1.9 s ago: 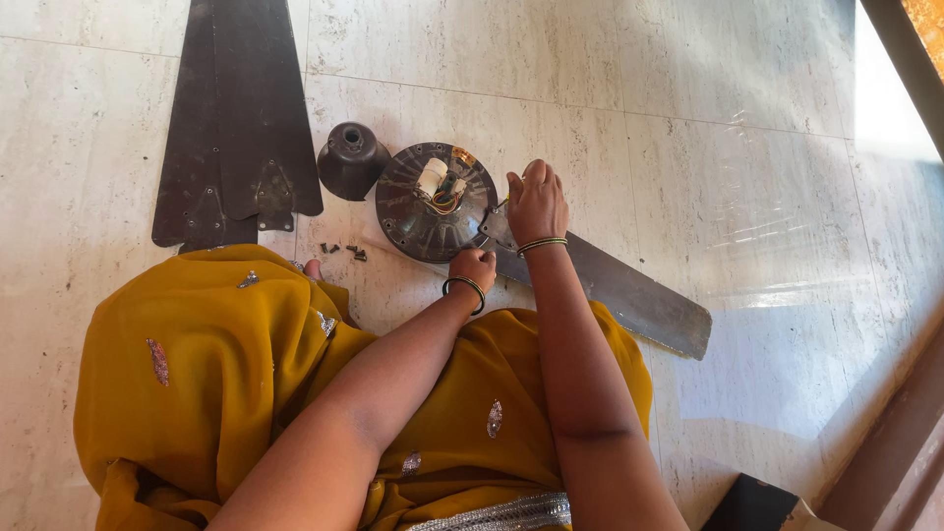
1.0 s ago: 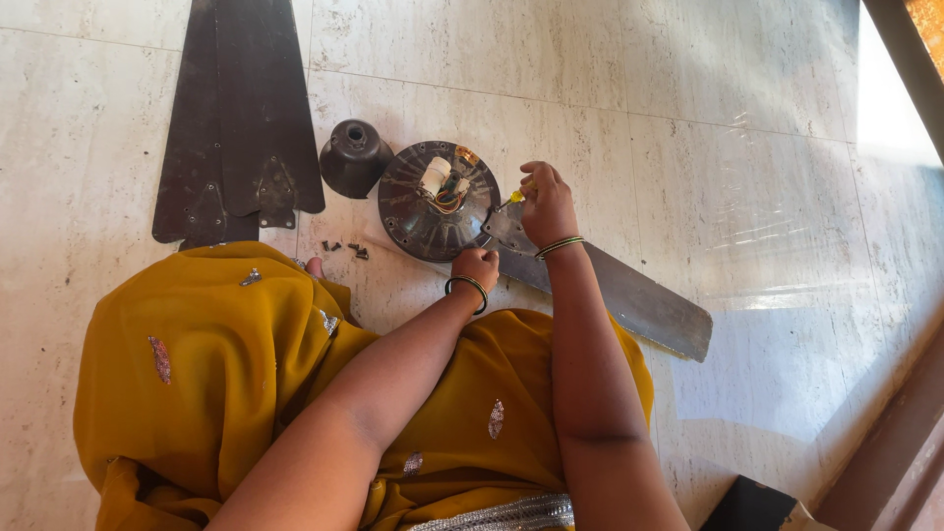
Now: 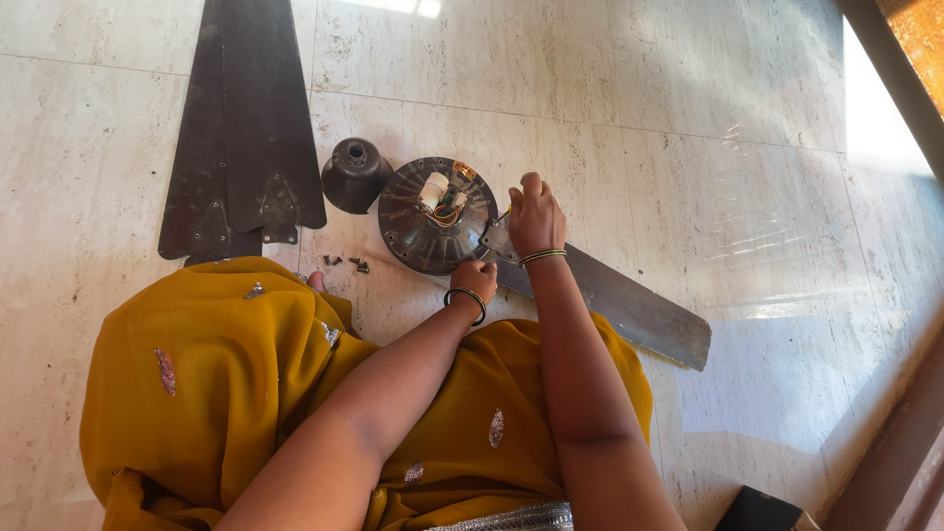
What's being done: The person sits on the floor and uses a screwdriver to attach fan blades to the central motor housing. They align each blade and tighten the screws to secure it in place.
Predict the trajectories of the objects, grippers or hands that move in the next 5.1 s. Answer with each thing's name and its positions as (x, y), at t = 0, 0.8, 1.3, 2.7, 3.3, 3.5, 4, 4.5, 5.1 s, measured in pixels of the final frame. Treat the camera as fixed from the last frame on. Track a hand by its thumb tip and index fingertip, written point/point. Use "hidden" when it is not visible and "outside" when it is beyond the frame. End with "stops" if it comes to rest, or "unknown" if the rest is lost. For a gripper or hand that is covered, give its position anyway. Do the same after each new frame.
right hand: (515, 193)/(525, 186) (504, 189)/(520, 190) (520, 193)/(525, 177) (527, 203)/(518, 177) (520, 188)/(535, 163) (531, 191)/(527, 169) (515, 187)/(535, 181) (528, 190)/(531, 190) (528, 192)/(530, 177)

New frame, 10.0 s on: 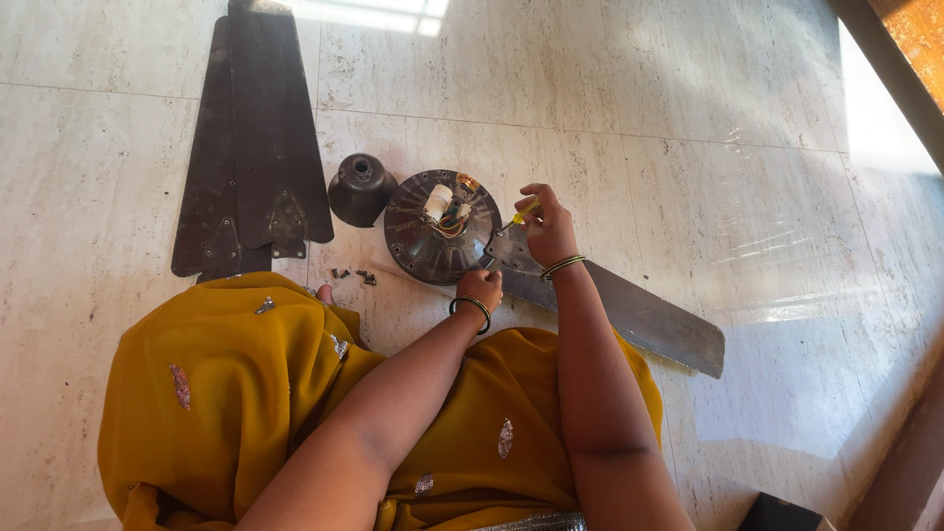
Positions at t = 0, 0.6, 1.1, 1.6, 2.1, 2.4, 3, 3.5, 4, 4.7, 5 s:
yellow-handled screwdriver: (518, 220) (517, 221) (572, 213) (595, 287) (590, 288) (585, 289) (520, 268) (519, 264) (554, 278) (556, 273) (549, 270)
dark brown fan blade: (618, 307) (615, 306) (619, 301) (624, 308) (624, 308) (624, 308) (624, 308) (624, 308) (630, 310) (646, 294) (644, 287)
small dark screw: hidden hidden hidden hidden hidden hidden (481, 269) (488, 272) (525, 268) (529, 262) (517, 261)
left hand: (500, 271)/(499, 288) (499, 272)/(498, 288) (483, 270)/(476, 283) (396, 275)/(373, 267) (391, 279)/(381, 278) (394, 273)/(385, 273) (480, 273)/(472, 266) (482, 274)/(480, 266) (528, 296)/(520, 308) (527, 285)/(530, 301) (534, 287)/(537, 300)
right hand: (527, 216)/(524, 192) (527, 213)/(530, 196) (589, 202)/(609, 193) (610, 250)/(612, 244) (590, 253)/(594, 248) (584, 256)/(585, 253) (503, 276)/(502, 269) (500, 271)/(500, 267) (531, 264)/(529, 258) (537, 255)/(536, 252) (529, 259)/(528, 256)

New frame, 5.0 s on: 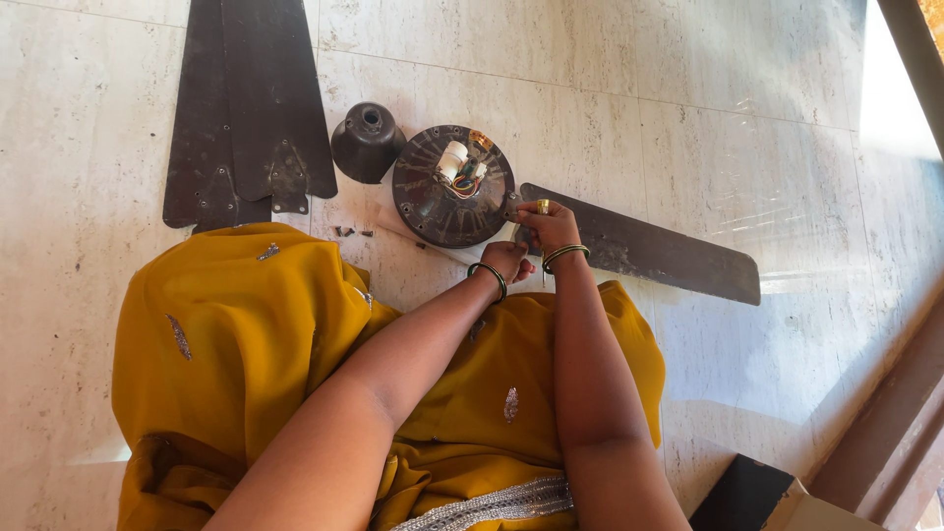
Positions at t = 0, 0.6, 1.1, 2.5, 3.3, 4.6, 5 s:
yellow-handled screwdriver: (543, 224) (530, 211) (526, 208) (522, 206) (552, 212) (552, 214) (536, 206)
dark brown fan blade: (637, 248) (637, 219) (627, 260) (629, 271) (627, 275) (622, 273) (619, 270)
left hand: (526, 242)/(527, 257) (535, 246)/(541, 256) (521, 250)/(525, 264) (515, 258)/(512, 264) (514, 252)/(511, 266) (501, 226)/(496, 215) (503, 225)/(500, 217)
right hand: (522, 212)/(521, 208) (515, 218)/(516, 214) (511, 218)/(512, 211) (510, 217)/(508, 212) (535, 213)/(536, 212) (568, 200)/(575, 190) (551, 202)/(558, 188)

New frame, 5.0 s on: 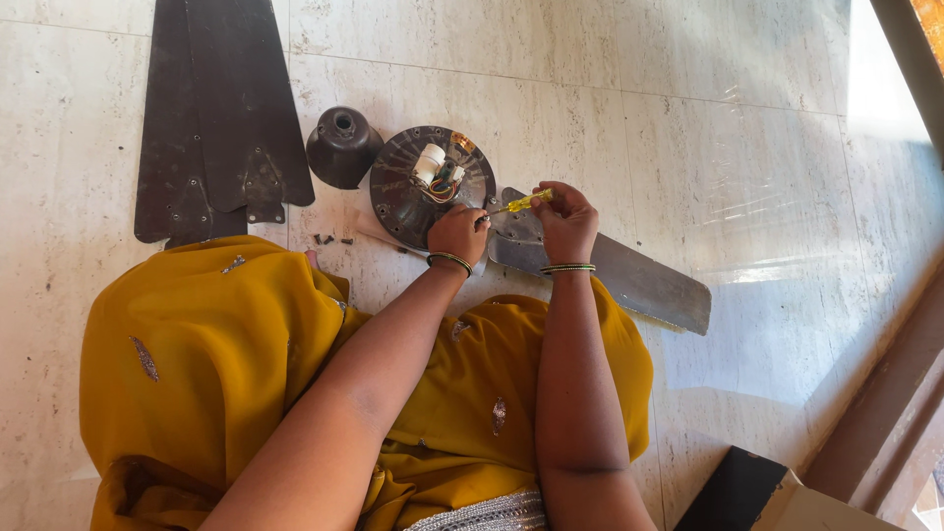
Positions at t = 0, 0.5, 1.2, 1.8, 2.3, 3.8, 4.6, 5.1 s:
yellow-handled screwdriver: (519, 204) (509, 204) (506, 202) (500, 200) (496, 203) (500, 204) (505, 203) (490, 205)
dark brown fan blade: (605, 267) (602, 264) (601, 265) (605, 268) (606, 271) (602, 265) (608, 263) (634, 271)
left hand: (487, 222)/(484, 214) (486, 221)/(484, 213) (485, 221)/(484, 213) (485, 220)/(483, 211) (483, 220)/(484, 211) (483, 222)/(483, 210) (483, 216)/(481, 209) (494, 209)/(498, 194)
right hand: (534, 199)/(541, 184) (521, 202)/(521, 182) (517, 203)/(515, 183) (501, 195)/(510, 180) (502, 186)/(518, 183) (505, 197)/(516, 191) (522, 209)/(506, 187) (501, 198)/(503, 186)

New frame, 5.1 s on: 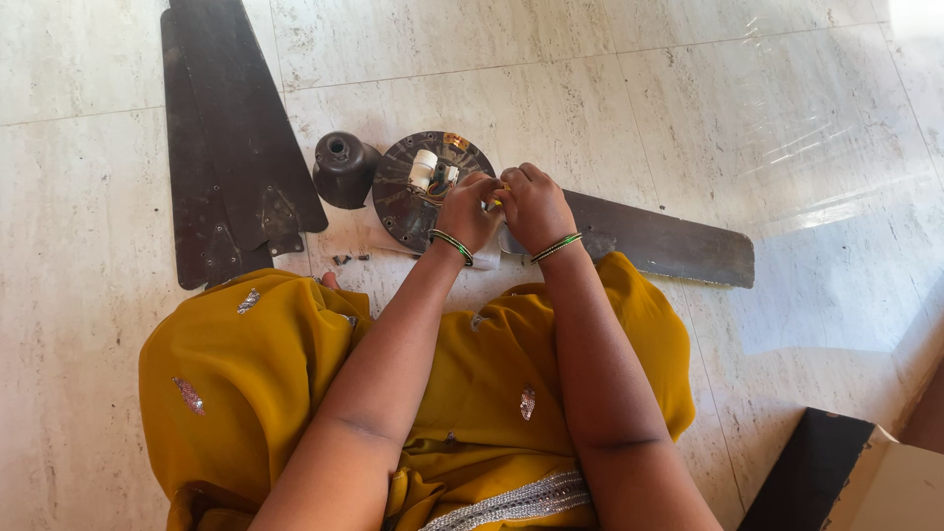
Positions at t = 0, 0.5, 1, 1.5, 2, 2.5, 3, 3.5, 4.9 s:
right hand: (502, 193)/(502, 181) (506, 202)/(495, 190) (495, 192)/(512, 185) (518, 199)/(499, 189) (506, 189)/(520, 185) (514, 195)/(504, 184) (508, 195)/(515, 189) (521, 202)/(507, 188) (509, 200)/(510, 191)

